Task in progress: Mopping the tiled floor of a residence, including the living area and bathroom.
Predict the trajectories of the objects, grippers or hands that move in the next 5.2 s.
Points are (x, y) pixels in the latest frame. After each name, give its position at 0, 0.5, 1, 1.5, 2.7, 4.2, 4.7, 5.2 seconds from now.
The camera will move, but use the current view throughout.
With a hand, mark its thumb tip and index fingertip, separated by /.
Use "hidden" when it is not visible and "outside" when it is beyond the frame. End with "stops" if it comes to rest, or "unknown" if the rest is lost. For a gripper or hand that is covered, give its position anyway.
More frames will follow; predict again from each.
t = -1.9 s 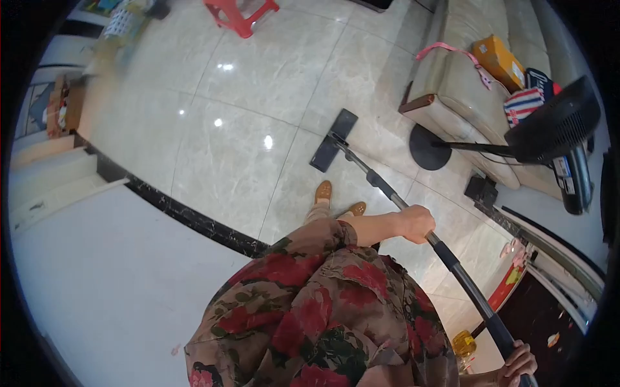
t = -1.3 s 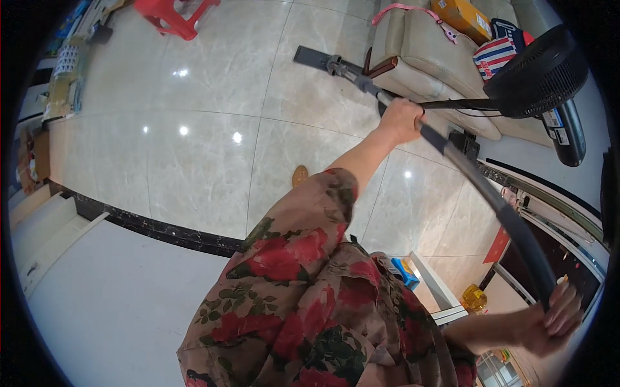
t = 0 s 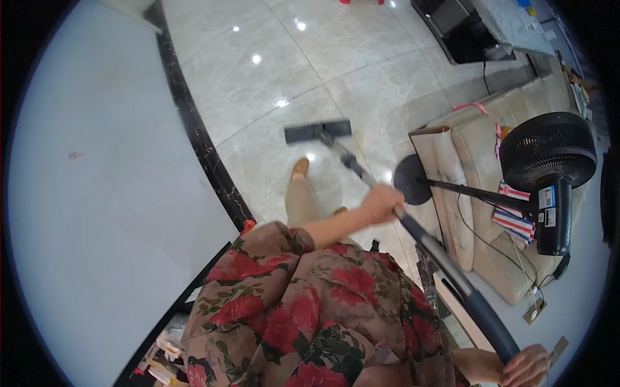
flat mop with long gray metal handle: (369, 181) (311, 163) (229, 134) (333, 190) (384, 260) (370, 211) (375, 232) (372, 237)
left hand: (399, 209)/(396, 207) (362, 178)/(364, 173) (274, 137)/(276, 127) (362, 213)/(362, 212) (401, 275)/(402, 271) (377, 237)/(384, 235) (383, 250)/(388, 245) (365, 235)/(379, 223)

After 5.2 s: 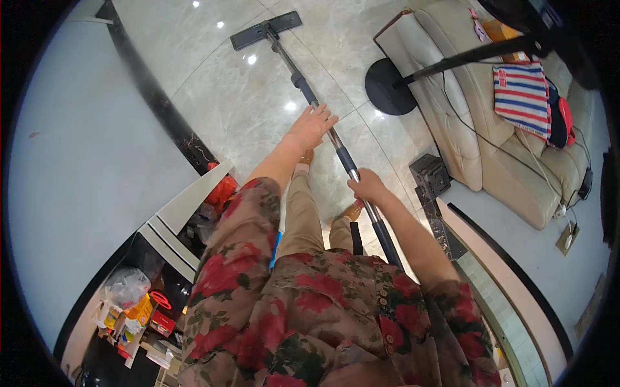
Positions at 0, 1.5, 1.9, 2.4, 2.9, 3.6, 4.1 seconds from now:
flat mop with long gray metal handle: (334, 138) (382, 236) (346, 161) (361, 222) (327, 163) (351, 210) (323, 187)
left hand: (326, 139)/(340, 119) (388, 265)/(388, 264) (355, 185)/(354, 184) (381, 251)/(378, 250) (353, 189)/(354, 190) (370, 238)/(370, 236) (344, 198)/(343, 197)
right hand: (352, 184)/(358, 183) (412, 322)/(415, 323) (397, 254)/(401, 261) (418, 310)/(422, 309) (402, 256)/(411, 259) (416, 283)/(427, 281) (401, 254)/(409, 252)

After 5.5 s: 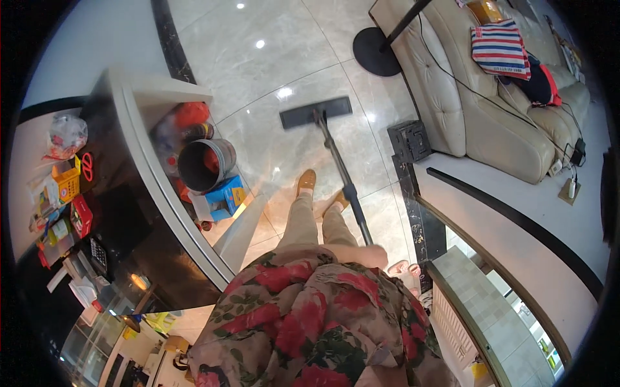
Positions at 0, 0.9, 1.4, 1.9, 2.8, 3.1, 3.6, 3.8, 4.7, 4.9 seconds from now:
flat mop with long gray metal handle: (364, 230) (344, 191) (373, 244) (367, 245) (372, 259) (371, 287) (376, 261) (357, 289) (352, 297) (346, 295)
left hand: (374, 263)/(374, 261) (364, 207)/(362, 207) (386, 252)/(385, 249) (383, 254)/(386, 253) (372, 280)/(370, 279) (369, 305)/(368, 304) (368, 261)/(368, 256) (350, 291)/(349, 289) (337, 306)/(340, 304) (329, 304)/(330, 302)
right hand: (401, 276)/(405, 262) (410, 274)/(412, 264) (434, 315)/(437, 305) (432, 323)/(434, 311) (387, 353)/(392, 344) (385, 372)/(389, 363) (380, 328)/(383, 323) (361, 356)/(363, 351) (321, 365)/(331, 359) (310, 363)/(323, 355)

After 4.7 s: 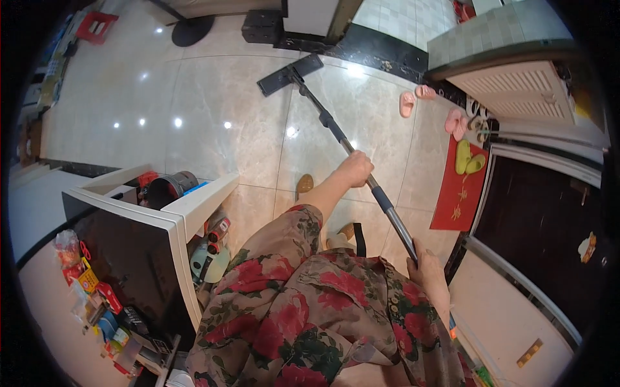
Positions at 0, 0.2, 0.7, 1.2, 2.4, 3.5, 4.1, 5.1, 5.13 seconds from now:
flat mop with long gray metal handle: (346, 145) (345, 152) (379, 241) (365, 237) (398, 224) (395, 270) (388, 285) (307, 320) (313, 314)
left hand: (362, 177)/(363, 173) (356, 187)/(356, 183) (385, 261)/(383, 258) (376, 251)/(374, 249) (431, 248)/(423, 244) (400, 286)/(400, 284) (423, 275)/(420, 275) (326, 286)/(323, 283) (336, 282)/(334, 279)
right hand: (411, 260)/(416, 240) (404, 271)/(408, 247) (431, 330)/(432, 316) (434, 315)/(434, 299) (491, 317)/(490, 299) (432, 331)/(435, 319) (484, 327)/(490, 316) (381, 332)/(368, 327) (395, 329)/(381, 323)

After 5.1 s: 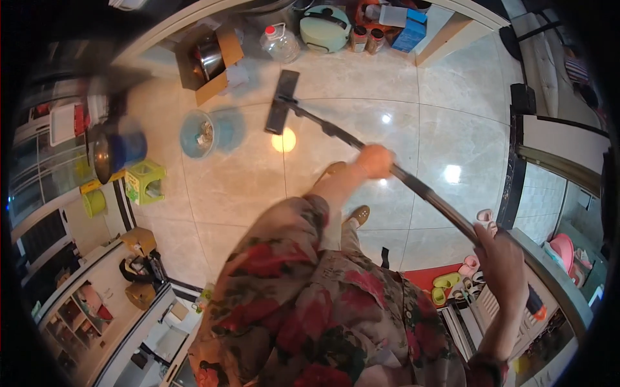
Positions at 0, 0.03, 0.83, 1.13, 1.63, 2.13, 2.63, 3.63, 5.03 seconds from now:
flat mop with long gray metal handle: (355, 143) (367, 151) (365, 154) (426, 221) (382, 220) (253, 225) (233, 220) (186, 236) (214, 259)
left hand: (390, 165)/(389, 161) (398, 178)/(398, 174) (395, 179)/(387, 175) (439, 249)/(438, 243) (428, 230)/(417, 230) (300, 216)/(295, 219) (267, 212)/(267, 210) (205, 219)/(204, 215) (221, 245)/(216, 241)
right hand: (480, 245)/(481, 224) (486, 260)/(487, 239) (471, 265)/(473, 246) (487, 336)/(494, 319) (489, 344)/(495, 321) (353, 288)/(341, 265) (313, 248)/(303, 229) (201, 232)/(194, 221) (214, 225)/(206, 217)

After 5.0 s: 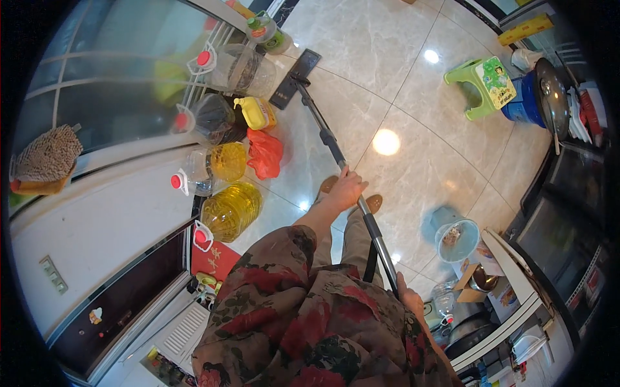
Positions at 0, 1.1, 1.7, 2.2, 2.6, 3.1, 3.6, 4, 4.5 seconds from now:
flat mop with long gray metal handle: (343, 165) (380, 168) (363, 24) (370, 11) (396, 100) outside (389, 155) (388, 105) (370, 198)
left hand: (356, 191)/(364, 184) (392, 198)/(396, 195) (388, 53)/(388, 54) (385, 48)/(386, 50) (406, 130)/(404, 129) (366, 24)/(369, 25) (388, 187)/(388, 183) (386, 134)/(389, 136) (367, 224)/(365, 224)
right hand: (388, 296)/(400, 272) (422, 304)/(434, 286) (449, 102)/(452, 90) (427, 87)/(434, 83) (438, 266)/(452, 241) (410, 49)/(414, 51) (409, 257)/(420, 243) (386, 267)/(397, 257) (341, 344)/(352, 334)

